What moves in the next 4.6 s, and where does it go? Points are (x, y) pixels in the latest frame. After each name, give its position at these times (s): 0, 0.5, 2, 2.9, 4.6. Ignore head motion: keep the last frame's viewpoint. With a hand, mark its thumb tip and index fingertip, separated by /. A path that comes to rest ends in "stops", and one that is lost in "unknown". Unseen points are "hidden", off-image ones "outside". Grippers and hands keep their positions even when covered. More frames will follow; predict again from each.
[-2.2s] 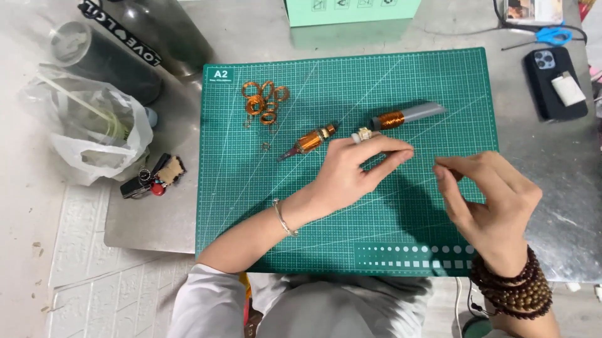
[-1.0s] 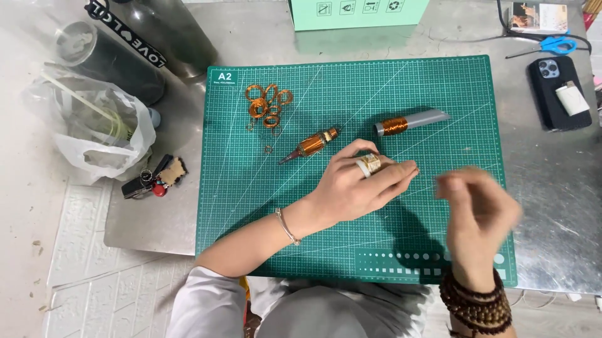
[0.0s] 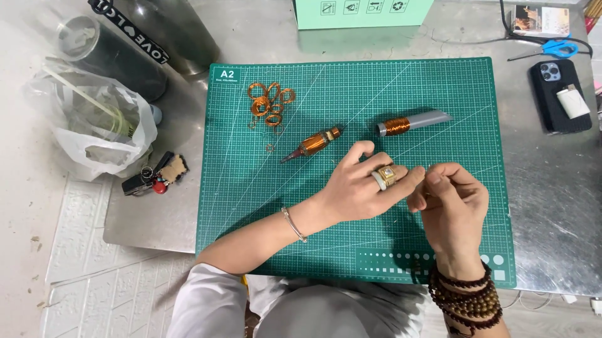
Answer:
thin copper wire strand: (426, 172) (427, 178) (430, 177) (411, 205) (370, 239)
left hand: (405, 174)/(417, 173) (419, 178)/(423, 172) (407, 170)/(409, 181) (384, 216)/(380, 221) (356, 241)/(357, 243)
right hand: (429, 173)/(423, 181) (425, 180)/(432, 190) (469, 189)/(460, 167) (441, 189)/(440, 193) (535, 202)/(520, 183)

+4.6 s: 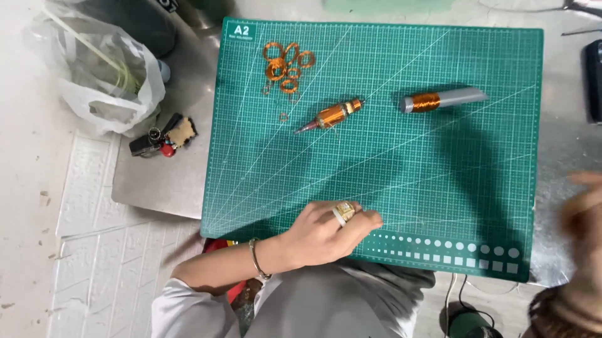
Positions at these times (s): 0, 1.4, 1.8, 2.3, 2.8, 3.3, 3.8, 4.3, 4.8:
thin copper wire strand: (388, 221) (452, 135) (404, 156) (386, 152) (395, 149) (417, 136) (403, 129) (397, 161) (378, 149)
left hand: (373, 221)/(373, 223) (394, 215)/(402, 196) (391, 159)/(388, 155) (377, 150)/(376, 155) (387, 151)/(386, 152) (356, 145)/(355, 146) (323, 132)/(319, 140) (391, 165)/(393, 161) (362, 155)/(365, 155)
right hand: (574, 194)/(559, 173) (467, 136)/(462, 134) (413, 156)/(408, 155) (421, 171)/(427, 114) (404, 155)/(390, 145) (451, 139)/(440, 140) (495, 125)/(488, 130) (415, 170)/(401, 143) (491, 123)/(472, 129)

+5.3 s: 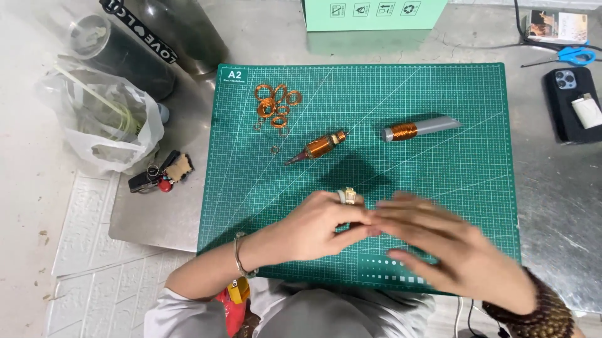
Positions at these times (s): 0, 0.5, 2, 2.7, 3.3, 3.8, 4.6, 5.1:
thin copper wire strand: (373, 225) (380, 227) (399, 232) (376, 247) (376, 252) (370, 228) (376, 202) (366, 188)
left hand: (375, 231)/(378, 230) (354, 237)/(357, 239) (354, 241)/(355, 229) (370, 246)/(368, 245) (366, 250)/(365, 249) (359, 226)/(355, 236) (369, 202)/(374, 201) (358, 192)/(356, 197)
right hand: (399, 241)/(391, 204) (415, 218)/(398, 216) (416, 237)/(403, 233) (416, 252)/(419, 240) (385, 256)/(381, 247) (388, 235)/(380, 223) (380, 201)/(375, 214) (376, 192)/(367, 194)

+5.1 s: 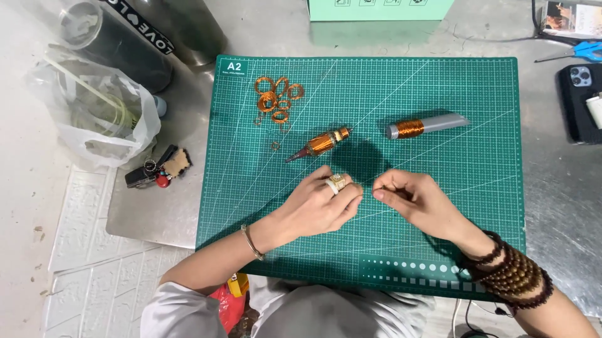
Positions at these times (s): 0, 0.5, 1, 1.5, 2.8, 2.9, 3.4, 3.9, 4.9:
thin copper wire strand: (368, 191) (371, 190) (369, 191) (369, 178) (376, 177) (377, 178) (368, 196) (388, 169) (366, 145)
left hand: (359, 194)/(357, 199) (367, 193)/(367, 184) (356, 188)/(357, 192) (336, 168)/(342, 170) (330, 168)/(337, 174) (328, 164)/(333, 170) (351, 188)/(354, 194) (320, 166)/(325, 159) (312, 154)/(316, 142)
right hand: (378, 194)/(369, 197) (374, 191)/(365, 190) (380, 192)/(373, 198) (397, 185)/(393, 193) (408, 185)/(405, 191) (410, 184)/(411, 194) (390, 213)/(380, 186) (401, 174)/(394, 174) (369, 146)/(371, 149)

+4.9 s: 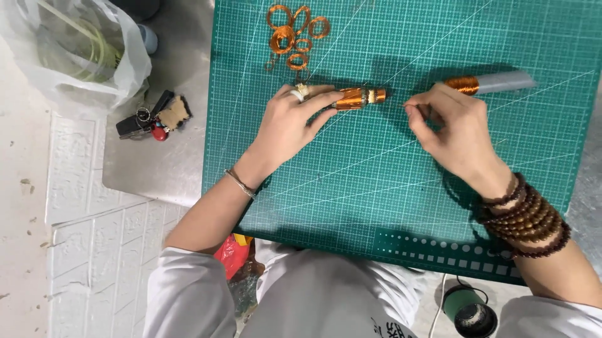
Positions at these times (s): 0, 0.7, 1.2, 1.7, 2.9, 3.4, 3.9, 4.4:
thin copper wire strand: (403, 104) (373, 115) (396, 101) (408, 91) (398, 105) stops
left hand: (335, 112)/(341, 97) (352, 108)/(354, 87) (352, 110)/(353, 86) (350, 109)/(355, 85) (349, 113)/(355, 88) (349, 116)/(354, 91) (346, 119)/(357, 87) (347, 114)/(352, 79)
right hand: (407, 106)/(407, 110) (379, 120)/(374, 124) (403, 103)/(392, 106) (423, 90)/(413, 97) (406, 106)/(399, 109) (404, 101)/(402, 106) (405, 101)/(403, 98) (406, 104)/(401, 99)

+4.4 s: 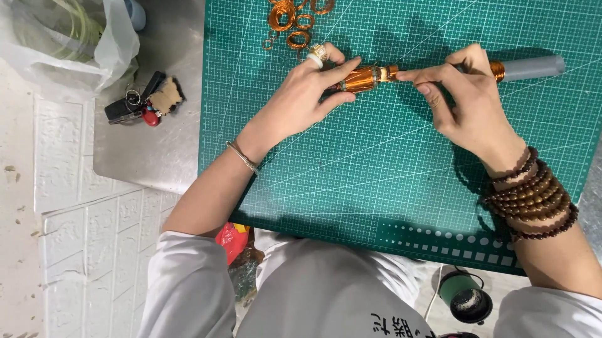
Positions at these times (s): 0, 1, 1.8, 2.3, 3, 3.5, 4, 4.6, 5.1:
thin copper wire strand: (410, 84) (410, 93) (412, 88) (404, 85) stops
copper-wound motor armature: (358, 80) (359, 76) (359, 79) (358, 79) (375, 79) (377, 81) stops
left hand: (352, 97)/(359, 59) (350, 87)/(355, 59) (349, 89)/(356, 60) (349, 90)/(357, 60) (364, 91)/(370, 64) (358, 90)/(363, 69) (357, 92)/(364, 72) stops
right hand: (418, 86)/(411, 81) (415, 95)/(412, 95) (414, 92)/(414, 93) (403, 87)/(407, 87) (406, 81)/(408, 90) (407, 84)/(414, 94) (409, 88)/(413, 97) (404, 85)/(409, 96) (404, 85)/(405, 92)

